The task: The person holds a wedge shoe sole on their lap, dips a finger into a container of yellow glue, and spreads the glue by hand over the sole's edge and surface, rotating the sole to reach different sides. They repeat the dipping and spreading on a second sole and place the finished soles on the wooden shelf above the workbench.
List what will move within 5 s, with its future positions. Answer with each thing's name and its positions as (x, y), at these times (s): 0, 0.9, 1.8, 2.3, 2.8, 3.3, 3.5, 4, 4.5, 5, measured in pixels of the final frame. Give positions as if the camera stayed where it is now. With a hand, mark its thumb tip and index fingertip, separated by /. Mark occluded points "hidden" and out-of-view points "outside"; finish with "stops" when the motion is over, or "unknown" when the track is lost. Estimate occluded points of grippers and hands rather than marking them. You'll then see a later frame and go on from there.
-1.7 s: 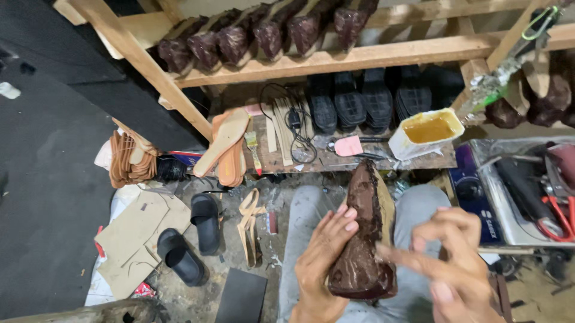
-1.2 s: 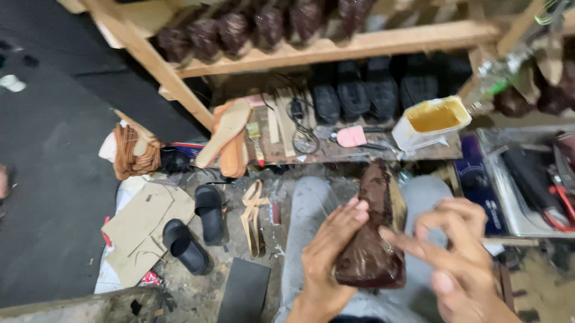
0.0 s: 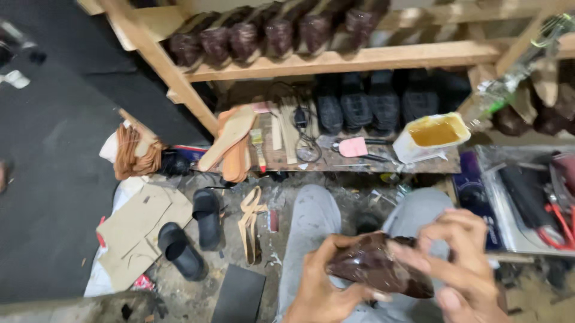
brown wedge shoe on a last with tan underside: (377, 265) (363, 273) (340, 257) (347, 252) (351, 252) (352, 256) (352, 256) (356, 260) (357, 260) (328, 249)
left hand: (381, 288)/(363, 245) (345, 267)/(345, 234) (307, 228)/(343, 229) (309, 235)/(329, 205) (320, 247)/(327, 199) (329, 240)/(327, 203) (332, 240)/(329, 203) (334, 239)/(342, 204) (335, 241)/(340, 207) (307, 233)/(338, 222)
right hand: (440, 288)/(396, 241) (419, 275)/(384, 221) (448, 128)/(436, 111) (445, 158)/(430, 157) (394, 267)/(366, 215) (400, 254)/(374, 207) (384, 261)/(369, 218) (384, 267)/(372, 224) (397, 249)/(378, 217) (433, 132)/(423, 114)

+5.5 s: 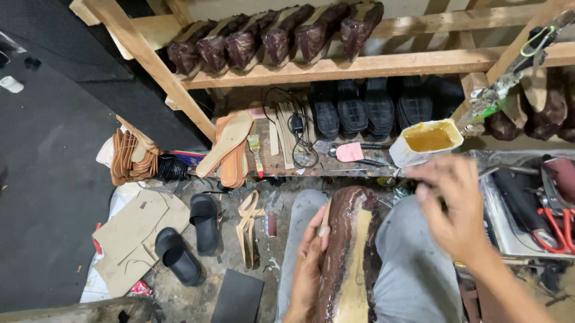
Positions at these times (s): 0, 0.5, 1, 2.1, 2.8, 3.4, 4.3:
brown wedge shoe on a last with tan underside: (349, 256) (355, 265) (358, 271) (360, 273) (363, 264) (360, 253) (334, 244)
left hand: (323, 233)/(329, 208) (332, 241)/(335, 209) (336, 247)/(342, 214) (337, 249)/(343, 216) (339, 240)/(346, 212) (339, 233)/(342, 205) (308, 223)/(345, 221)
right hand: (421, 189)/(410, 170) (391, 266)/(381, 216) (403, 287)/(384, 236) outside/(365, 293) (398, 280)/(378, 247) (403, 236)/(390, 205) (437, 148)/(421, 132)

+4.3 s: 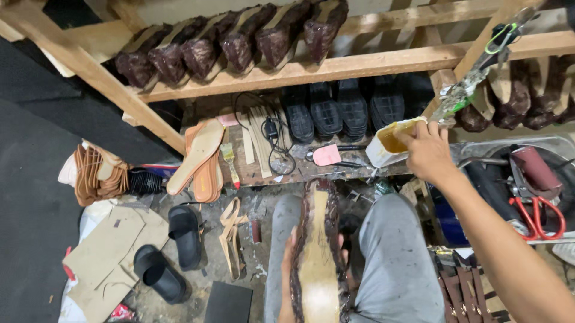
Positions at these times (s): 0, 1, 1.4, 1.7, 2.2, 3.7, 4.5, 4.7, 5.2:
brown wedge shoe on a last with tan underside: (318, 254) (324, 242) (327, 249) (337, 264) (341, 269) (381, 31) (365, 19) stops
left hand: (290, 235)/(327, 229) (298, 209)/(332, 209) (300, 213)/(335, 212) (308, 226)/(344, 219) (305, 252)/(330, 215) (379, 65)/(364, 48) (374, 33)/(347, 24) (379, 29)/(345, 18) (378, 55)/(339, 40)
right hand: (412, 146)/(396, 130) (366, 284)/(332, 278) (355, 285)/(328, 279) (379, 232)/(349, 227) (411, 228)/(368, 209) (401, 94)/(461, 54) (414, 130)/(460, 93) (418, 153)/(465, 119) (407, 190)/(435, 172)

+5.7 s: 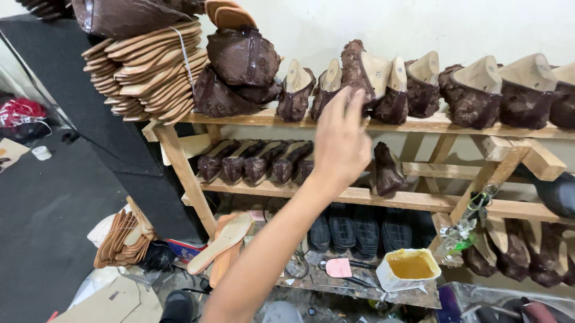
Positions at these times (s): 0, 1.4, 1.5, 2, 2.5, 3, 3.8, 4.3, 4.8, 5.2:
brown wedge shoe on a last with tan underside: (306, 168) (306, 168) (341, 160) (350, 161) (351, 163) (355, 165) stops
left hand: (355, 133)/(355, 93) (356, 192)/(338, 185) (351, 190)/(331, 183) (364, 183)/(340, 170) (366, 185)/(334, 169) (367, 189)/(334, 167) (369, 190)/(335, 169) (342, 182)/(318, 161) (375, 103)/(372, 60) (392, 54)/(376, 23)
right hand: (399, 313)/(435, 296) (372, 184)/(434, 164) (373, 185)/(433, 161) (370, 187)/(430, 161) (369, 189)/(429, 165) (373, 191)/(429, 162) (371, 192)/(428, 164) (384, 245)/(434, 217) (424, 287)/(388, 282) (450, 309)/(405, 303)

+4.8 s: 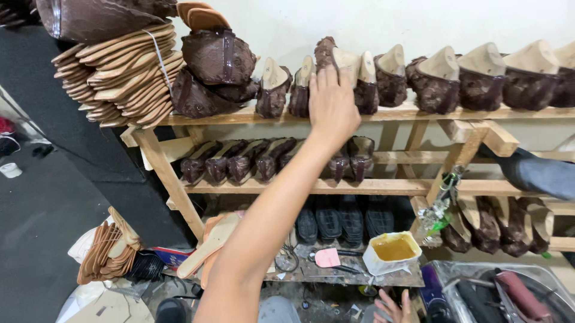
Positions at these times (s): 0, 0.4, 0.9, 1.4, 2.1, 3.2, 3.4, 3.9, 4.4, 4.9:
brown wedge shoe on a last with tan underside: (334, 63) (326, 56) (314, 48) (310, 71) (340, 321) outside outside outside outside outside
left hand: (349, 95)/(342, 55) (360, 48)/(343, 19) (309, 14)/(299, 16) (270, 73)/(282, 63) outside/(321, 268) (224, 266)/(251, 251) (233, 290)/(260, 275) outside outside outside/(327, 321)
right hand: (408, 267)/(375, 267) (432, 285)/(392, 285) (433, 288)/(395, 286) (422, 316)/(471, 292) outside/(433, 309) (383, 232)/(406, 204) (400, 224)/(419, 200) (412, 265)/(394, 250) (414, 262)/(400, 255) outside/(353, 322)

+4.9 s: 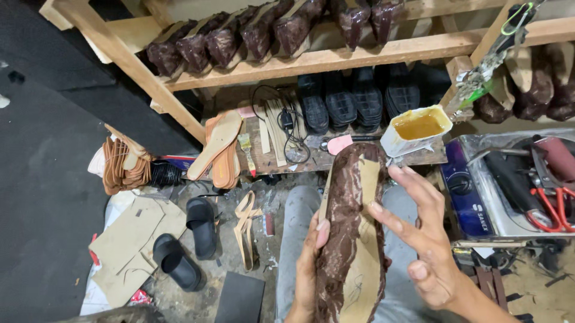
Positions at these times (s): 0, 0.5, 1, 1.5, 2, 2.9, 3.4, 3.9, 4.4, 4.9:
brown wedge shoe on a last with tan underside: (352, 233) (353, 239) (355, 239) (356, 236) (357, 236) (343, 222) (364, 224) stops
left hand: (322, 222)/(343, 204) (324, 229)/(334, 202) (327, 224)/(336, 200) (331, 219)/(338, 196) (332, 220)/(339, 196) (313, 221)/(326, 186) (335, 231)/(337, 181) (340, 232)/(339, 183) stops
right hand: (417, 261)/(373, 204) (411, 293)/(362, 232) (394, 281)/(367, 234) (393, 290)/(369, 244) (396, 274)/(369, 240) (428, 129)/(415, 130) (399, 272)/(375, 222) (405, 276)/(378, 234) (401, 285)/(374, 241) (398, 294)/(372, 257)

